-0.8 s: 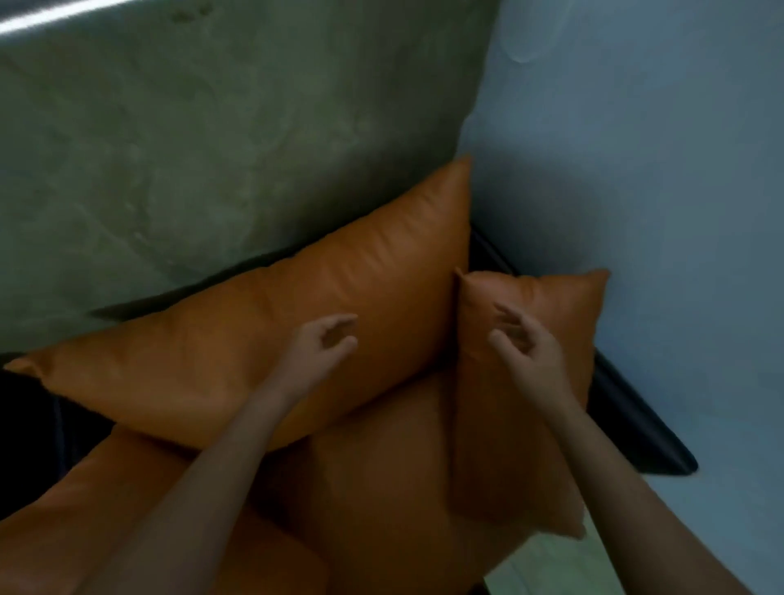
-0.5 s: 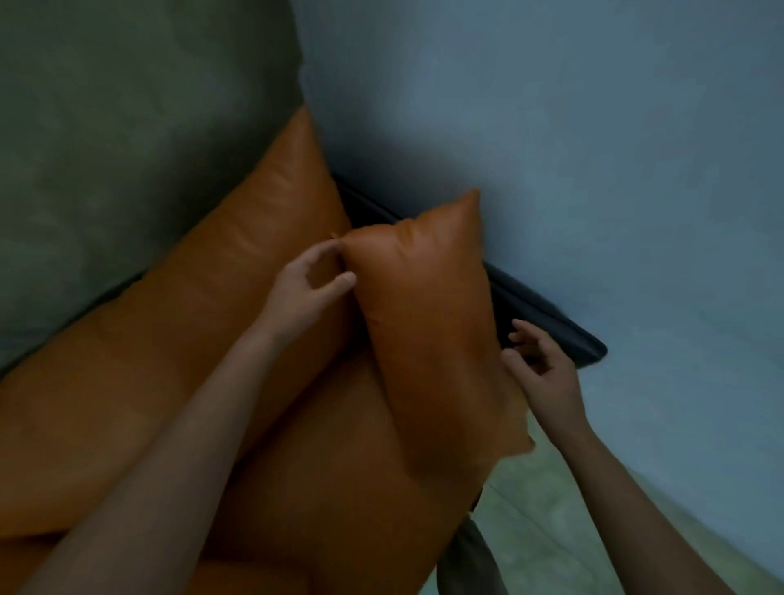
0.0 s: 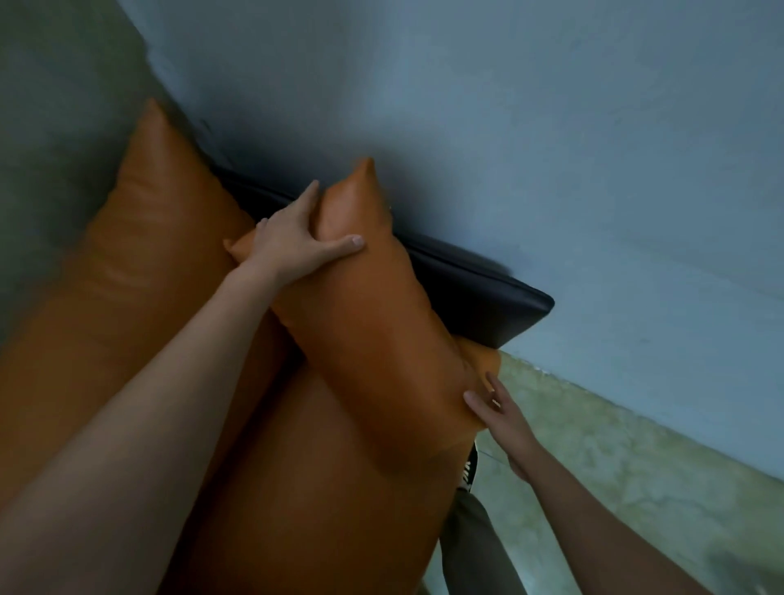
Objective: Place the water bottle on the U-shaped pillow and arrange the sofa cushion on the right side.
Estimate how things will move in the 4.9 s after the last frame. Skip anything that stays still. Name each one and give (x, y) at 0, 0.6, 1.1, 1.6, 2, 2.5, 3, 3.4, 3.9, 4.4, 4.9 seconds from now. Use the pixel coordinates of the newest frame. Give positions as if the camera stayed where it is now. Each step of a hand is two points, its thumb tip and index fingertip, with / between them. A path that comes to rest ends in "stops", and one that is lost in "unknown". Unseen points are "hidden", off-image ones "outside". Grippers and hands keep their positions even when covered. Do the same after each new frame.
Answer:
small orange leather cushion: (374, 325) (410, 342) (426, 359) (430, 352) (441, 350) (437, 350) outside stops
left hand: (362, 237)/(315, 182) (350, 260)/(313, 207) (339, 311)/(316, 290) (364, 316)/(315, 281) (406, 334)/(353, 285) (393, 336)/(347, 288) (296, 409)/(274, 365) (138, 594)/(100, 565) outside outside outside
right hand: (464, 391)/(486, 372) (514, 404)/(552, 366) (523, 361)/(543, 326) (513, 357)/(537, 333) (495, 373)/(532, 338) (489, 371)/(525, 335) (422, 396)/(460, 341) (179, 498)/(168, 453) outside outside outside

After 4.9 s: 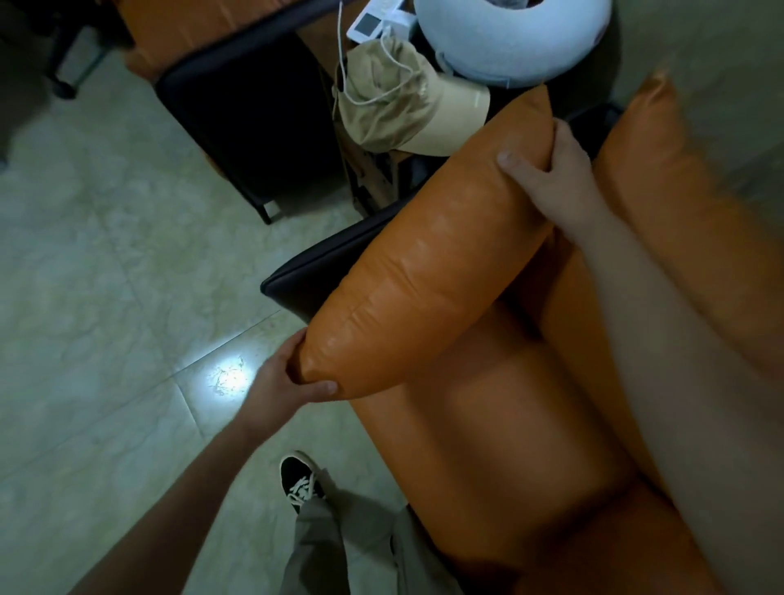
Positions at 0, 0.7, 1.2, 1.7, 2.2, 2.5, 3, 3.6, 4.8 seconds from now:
small orange leather cushion: (429, 258) (388, 314) (403, 313) (390, 315) (396, 305) (393, 308) (389, 313) stops
left hand: (343, 392)/(313, 328) (293, 370)/(260, 346) (293, 350)/(266, 334) (298, 349)/(240, 329) (353, 335)/(324, 297) (337, 347)/(324, 300) (320, 353)/(321, 307) (377, 374)/(374, 335) (682, 275)/(707, 244)
right hand: (499, 148)/(536, 122) (476, 274)/(499, 247) (497, 232)/(505, 211) (459, 277)/(488, 236) (436, 269)/(451, 233) (436, 276)/(454, 240) (442, 296)/(464, 263) (472, 308)/(495, 279) outside

